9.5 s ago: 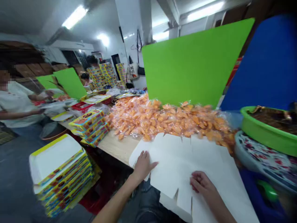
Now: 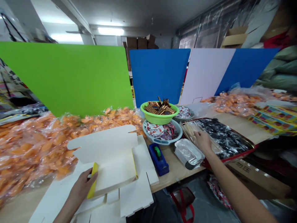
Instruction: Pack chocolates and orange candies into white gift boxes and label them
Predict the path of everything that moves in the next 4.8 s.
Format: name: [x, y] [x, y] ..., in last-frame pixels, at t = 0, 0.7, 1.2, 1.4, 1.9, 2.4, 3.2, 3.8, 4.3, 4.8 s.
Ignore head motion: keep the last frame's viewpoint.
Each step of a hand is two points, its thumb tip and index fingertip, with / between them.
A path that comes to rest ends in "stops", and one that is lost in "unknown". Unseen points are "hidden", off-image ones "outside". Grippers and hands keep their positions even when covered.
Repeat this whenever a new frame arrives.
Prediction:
white gift box with yellow printed exterior: [111, 162] [119, 162] [121, 163] [118, 158] stops
small foil tray: [189, 152] [189, 152] [189, 152] [189, 149] [189, 146] [177, 140] [171, 150] stops
white sachet with red print: hidden hidden hidden hidden hidden hidden hidden hidden [164, 136] [169, 155]
left hand: [97, 171]/[96, 169] [101, 170]/[103, 164] [100, 169]/[98, 164] [106, 166]/[98, 157] [169, 157]/[169, 154] [172, 143]/[174, 144] [162, 145]/[170, 150] [163, 146]/[169, 150] stops

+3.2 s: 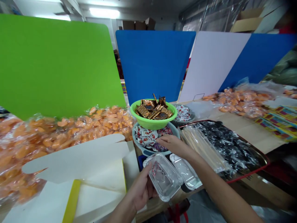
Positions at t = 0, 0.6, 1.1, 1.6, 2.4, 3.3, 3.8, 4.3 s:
small foil tray: [163, 177] [163, 178] [163, 176] [163, 177] [158, 169] [117, 176] [117, 173] [115, 174]
small red patterned sachet: hidden [160, 171] [159, 170] [159, 167] [156, 164] hidden hidden hidden
white sachet with red print: hidden hidden [157, 150] [162, 178] [157, 170] [114, 183] [117, 180] [114, 182]
small wrapped black piece: hidden hidden hidden [219, 138] [151, 160] [112, 175] [114, 172] [111, 173]
left hand: [153, 163]/[164, 170] [154, 164]/[162, 168] [153, 162]/[161, 166] [153, 162]/[161, 166] [147, 157]/[155, 159] [107, 164]/[110, 166] [106, 175]/[105, 166] [100, 179]/[103, 172]
right hand: [160, 140]/[161, 146] [155, 140]/[154, 140] [156, 143]/[158, 147] [220, 139]/[217, 139] [164, 118]/[164, 123] [159, 114]/[161, 117] unknown

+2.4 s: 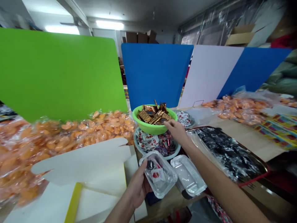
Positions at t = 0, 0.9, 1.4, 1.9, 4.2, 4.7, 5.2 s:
small foil tray: [158, 174] [119, 180] [119, 177] [117, 178] [122, 178] stops
white sachet with red print: [158, 175] [115, 188] [118, 185] [115, 186] hidden hidden hidden
small wrapped black piece: [151, 165] [112, 179] [114, 176] [112, 177] hidden hidden hidden
green plastic bowl of gold packets: [155, 119] [154, 121] hidden hidden [133, 139] stops
left hand: [147, 161]/[156, 164] [109, 168]/[111, 170] [107, 179]/[106, 171] [101, 183]/[104, 176] outside [10, 197]/[13, 192] outside/[9, 192]
right hand: [164, 123]/[164, 129] [159, 119]/[161, 123] unknown

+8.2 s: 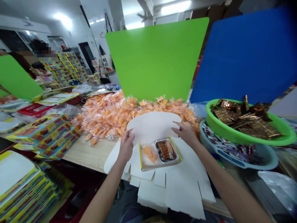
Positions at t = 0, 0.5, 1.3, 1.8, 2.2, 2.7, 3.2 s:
white gift box with yellow printed exterior: [157, 146] [159, 155] [159, 173] [154, 152] [153, 149] stops
left hand: [135, 134]/[134, 129] [144, 150]/[143, 142] [141, 188]/[148, 177] [140, 162]/[141, 152] [142, 154]/[144, 146] [140, 151]/[138, 141] [136, 136]/[126, 142]
right hand: [173, 128]/[171, 123] [177, 144]/[172, 141] [182, 178]/[176, 168] [179, 145]/[174, 146] [173, 138]/[172, 142] [170, 151]/[170, 138] [170, 151]/[169, 139]

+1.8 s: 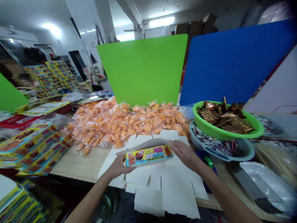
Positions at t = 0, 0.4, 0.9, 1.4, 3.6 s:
left hand: [134, 167]/[136, 157] [136, 158]/[138, 150] [134, 155]/[132, 145] [130, 141]/[120, 148] [136, 157]/[135, 155]
right hand: [170, 146]/[166, 147] [165, 140]/[164, 143] [163, 152]/[163, 140] [163, 152]/[162, 141] [161, 148]/[158, 145]

